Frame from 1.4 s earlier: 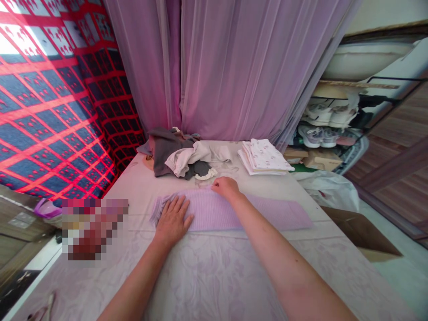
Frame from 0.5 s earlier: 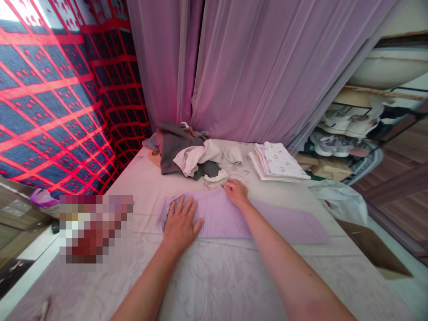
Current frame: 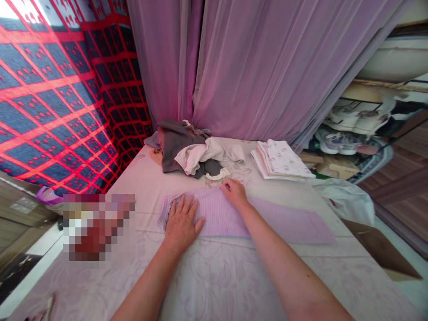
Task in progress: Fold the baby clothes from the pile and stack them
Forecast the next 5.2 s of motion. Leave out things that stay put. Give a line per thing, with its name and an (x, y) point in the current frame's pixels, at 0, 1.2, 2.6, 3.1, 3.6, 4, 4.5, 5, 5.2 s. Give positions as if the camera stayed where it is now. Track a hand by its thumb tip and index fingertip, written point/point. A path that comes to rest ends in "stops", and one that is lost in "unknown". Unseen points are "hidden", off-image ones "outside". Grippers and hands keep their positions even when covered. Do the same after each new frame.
lilac ribbed baby pants: (231, 218) (232, 216) (236, 212) (236, 212) (234, 209) (234, 209) (239, 215) stops
left hand: (203, 217)/(198, 202) (204, 219)/(202, 205) (214, 236)/(220, 227) (214, 235)/(220, 227) (214, 234)/(220, 225) (204, 232)/(211, 225) (163, 218)/(176, 209) (200, 211)/(203, 203) (239, 207)/(238, 195)
right hand: (222, 185)/(221, 185) (225, 194)/(220, 193) (240, 195)/(237, 196) (243, 192)/(241, 194) (250, 190)/(250, 192) (265, 223)/(258, 215) (265, 234)/(250, 228) (255, 216)/(247, 210) (245, 214)/(240, 200)

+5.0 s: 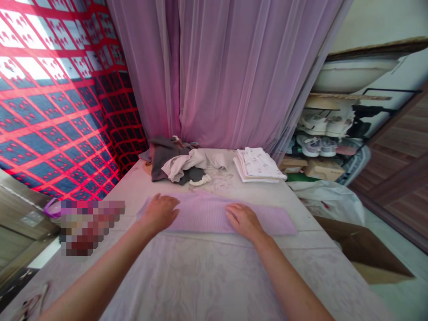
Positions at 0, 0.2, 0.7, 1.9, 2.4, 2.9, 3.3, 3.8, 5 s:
left hand: (178, 212)/(182, 206) (214, 208)/(215, 199) (214, 209)/(214, 197) (180, 219)/(176, 205) (180, 220)/(178, 206) (178, 205)/(177, 207) (175, 204)/(175, 207) (173, 205)/(174, 207) (208, 235)/(209, 219)
right hand: (227, 215)/(222, 211) (220, 215)/(218, 203) (229, 208)/(226, 202) (259, 214)/(259, 206) (264, 215)/(263, 210) (268, 216)/(264, 211) (268, 216)/(264, 212) (268, 216)/(264, 211) (279, 220)/(287, 219)

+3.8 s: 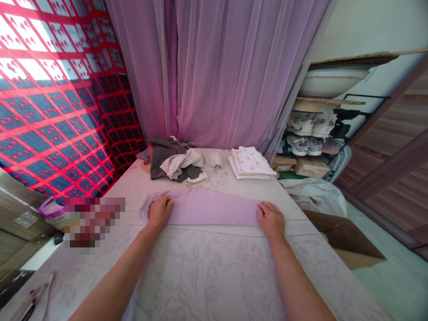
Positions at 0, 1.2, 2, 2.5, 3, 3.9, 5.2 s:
lilac ribbed baby pants: (210, 209) (211, 208) (188, 204) (186, 205) (188, 205) hidden (191, 204)
left hand: (172, 200)/(173, 203) (205, 226)/(206, 213) (186, 207)/(190, 202) (199, 215)/(194, 200) (187, 203)/(187, 188) unknown
right hand: (260, 209)/(257, 205) (270, 212)/(278, 211) (196, 206)/(192, 197) (222, 216)/(224, 206) (234, 210)/(233, 204) (241, 208)/(237, 203) (236, 223)/(233, 206)

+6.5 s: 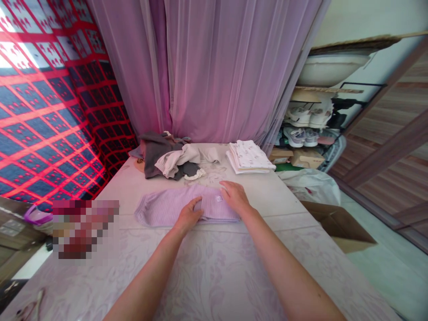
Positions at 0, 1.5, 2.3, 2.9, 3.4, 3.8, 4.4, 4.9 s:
lilac ribbed baby pants: (191, 203) (175, 205) (165, 203) (201, 199) (199, 201) (200, 202) (196, 196) (194, 189)
left hand: (202, 210)/(202, 198) (191, 194)/(192, 197) (150, 198)/(145, 196) (179, 189)/(181, 177) (205, 209)/(203, 197) (195, 205)/(198, 197) (172, 204)/(173, 198) (170, 203)/(171, 197)
right hand: (221, 191)/(219, 185) (193, 214)/(189, 208) (182, 205)/(191, 195) (209, 211)/(213, 196) (210, 209)/(209, 196) (210, 215)/(209, 200) (213, 212)/(202, 202) (206, 191)/(203, 185)

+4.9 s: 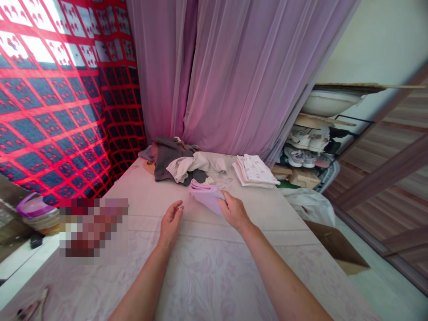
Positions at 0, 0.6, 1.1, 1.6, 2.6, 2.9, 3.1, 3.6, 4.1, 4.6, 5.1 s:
lilac ribbed baby pants: (207, 196) (197, 203) (212, 201) (251, 202) (223, 233) (229, 220) (222, 201) (210, 216) (206, 216) (189, 210) (186, 211)
left hand: (182, 208)/(182, 202) (177, 205)/(179, 201) (178, 205)/(179, 201) (193, 209)/(199, 208) (213, 206)/(216, 209) (210, 194)/(207, 193) (178, 188)/(175, 186) (170, 199)/(168, 200) (202, 220)/(202, 207) (207, 227)/(203, 212) (206, 229)/(201, 226)
right hand: (220, 200)/(215, 194) (205, 210)/(200, 209) (225, 187)/(221, 190) (262, 186)/(257, 186) unknown

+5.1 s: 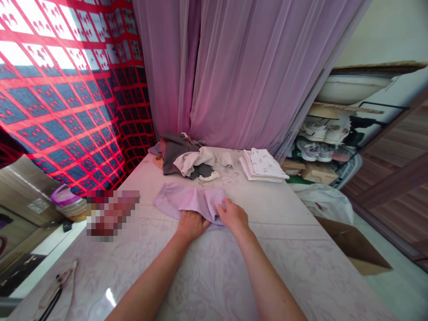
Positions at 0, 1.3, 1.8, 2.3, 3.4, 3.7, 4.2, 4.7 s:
lilac ribbed baby pants: (192, 202) (193, 203) (218, 207) (217, 207) (214, 207) (217, 206) (216, 208) (219, 205)
left hand: (211, 219)/(206, 217) (220, 190)/(224, 184) (213, 202)/(214, 193) (209, 213)/(205, 200) unknown
right hand: (218, 204)/(222, 202) (233, 186)/(231, 187) (292, 195)/(293, 192) (272, 215)/(279, 210) (275, 207)/(278, 208) (283, 208)/(283, 210) (282, 214)/(287, 214) (276, 210)/(283, 208)

